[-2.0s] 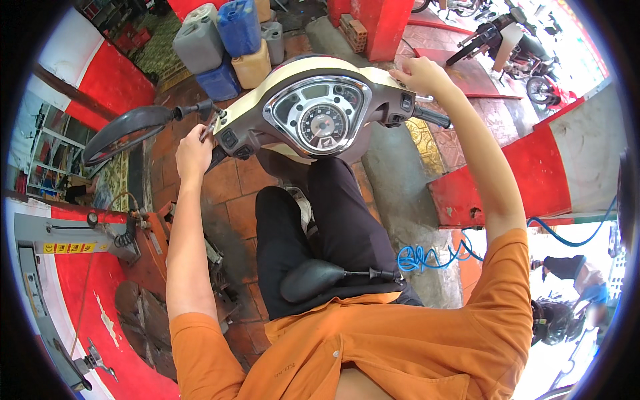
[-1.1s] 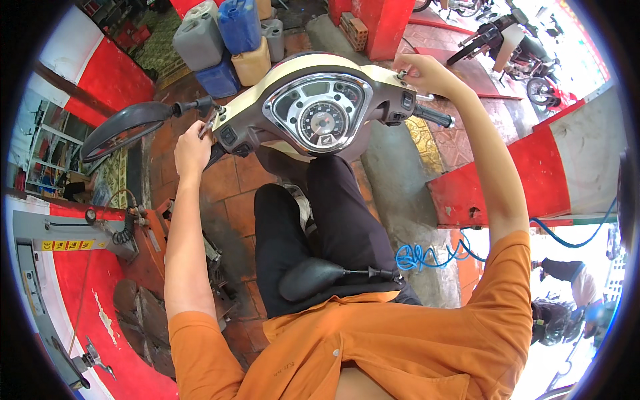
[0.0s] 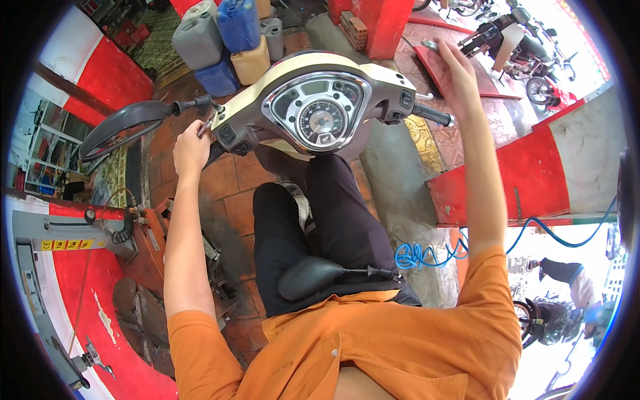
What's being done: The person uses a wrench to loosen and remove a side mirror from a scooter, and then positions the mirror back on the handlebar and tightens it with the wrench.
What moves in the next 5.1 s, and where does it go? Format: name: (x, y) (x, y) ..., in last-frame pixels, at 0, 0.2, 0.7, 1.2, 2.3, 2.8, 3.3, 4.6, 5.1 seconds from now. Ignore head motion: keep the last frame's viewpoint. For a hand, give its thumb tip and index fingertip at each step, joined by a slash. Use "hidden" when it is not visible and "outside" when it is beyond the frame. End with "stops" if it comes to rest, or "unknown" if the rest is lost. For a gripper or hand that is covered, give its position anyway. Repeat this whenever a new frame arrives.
small metal mirror adapter bolt: (429, 44) (427, 134) (488, 90) (406, 73) stops
right hand: (443, 50)/(433, 43) (436, 127)/(425, 127) (494, 94)/(483, 86) (415, 68)/(415, 60) (405, 74)/(401, 66) (401, 74)/(400, 69) (400, 71)/(405, 68) (411, 74)/(404, 67) (402, 69)/(412, 67)

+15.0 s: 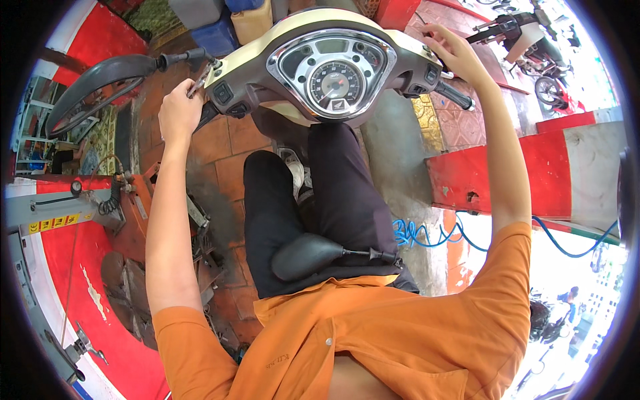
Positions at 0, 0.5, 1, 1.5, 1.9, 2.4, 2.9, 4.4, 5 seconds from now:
black side mirror: (309, 256) (309, 256) (309, 256) (309, 256) (309, 256) (309, 256) (309, 256) (467, 184) (553, 68)
right hand: (429, 42)/(425, 34) (428, 47)/(428, 43) (429, 49)/(433, 45) (423, 45)/(430, 42) (424, 47)/(432, 43) (424, 49)/(431, 51) (399, 112)/(405, 107) (421, 168)/(419, 171) (498, 32)/(488, 35)

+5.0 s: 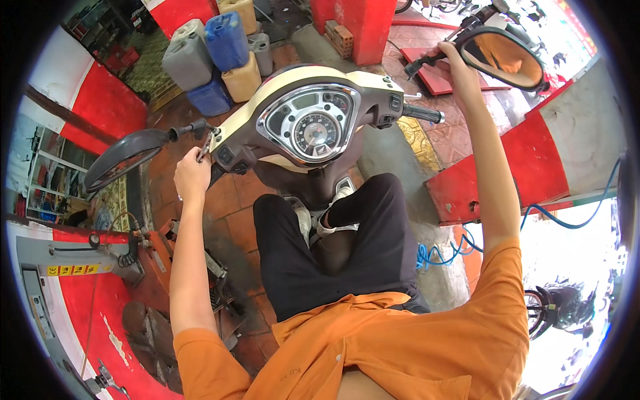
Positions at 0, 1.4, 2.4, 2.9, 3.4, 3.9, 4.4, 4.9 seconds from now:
black side mirror: (498, 57) (478, 61) (465, 48) (466, 49) (468, 55) (471, 55) (473, 60) (473, 60)
steel wrenches: (205, 149) (203, 151) (203, 152) (203, 152) (200, 156) (286, 182) (365, 84) (366, 80)
left hand: (205, 152)/(203, 156) (204, 154)/(203, 156) (204, 154)/(202, 157) (204, 155)/(201, 156) (198, 158)/(197, 148) (286, 159)/(287, 140) (357, 81)/(367, 76) (361, 82)/(367, 77)
right hand: (442, 45)/(435, 51) (424, 50)/(416, 53) (422, 51)/(422, 56) (417, 53)/(418, 52) (411, 53)/(413, 57) stops

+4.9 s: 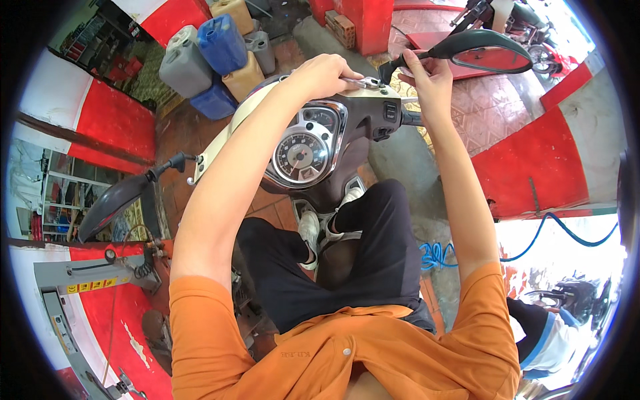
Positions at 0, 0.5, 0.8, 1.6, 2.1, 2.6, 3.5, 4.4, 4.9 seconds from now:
black side mirror: (481, 52) (480, 50) (485, 58) (479, 47) (461, 27) (384, 7) (318, 18) (379, 56) (385, 55)
steel wrenches: (358, 83) (361, 82) (378, 89) (358, 94) (357, 97) (361, 97) (360, 98) (357, 99) (354, 98)
left hand: (352, 85)/(360, 78) (360, 86)/(363, 78) (365, 94)/(362, 89) (354, 95)/(353, 90) (348, 94)/(348, 88) (351, 94)/(359, 91) (352, 94)/(355, 89) (354, 94)/(356, 88) (344, 96)/(350, 90)
right hand: (409, 52)/(411, 51) (410, 52)/(413, 52) (410, 53)/(416, 55) (411, 53)/(411, 51) (404, 27)/(395, 38) (371, 20)/(384, 35) (371, 54)/(376, 41) (386, 64)/(383, 55) (362, 60)/(373, 50)

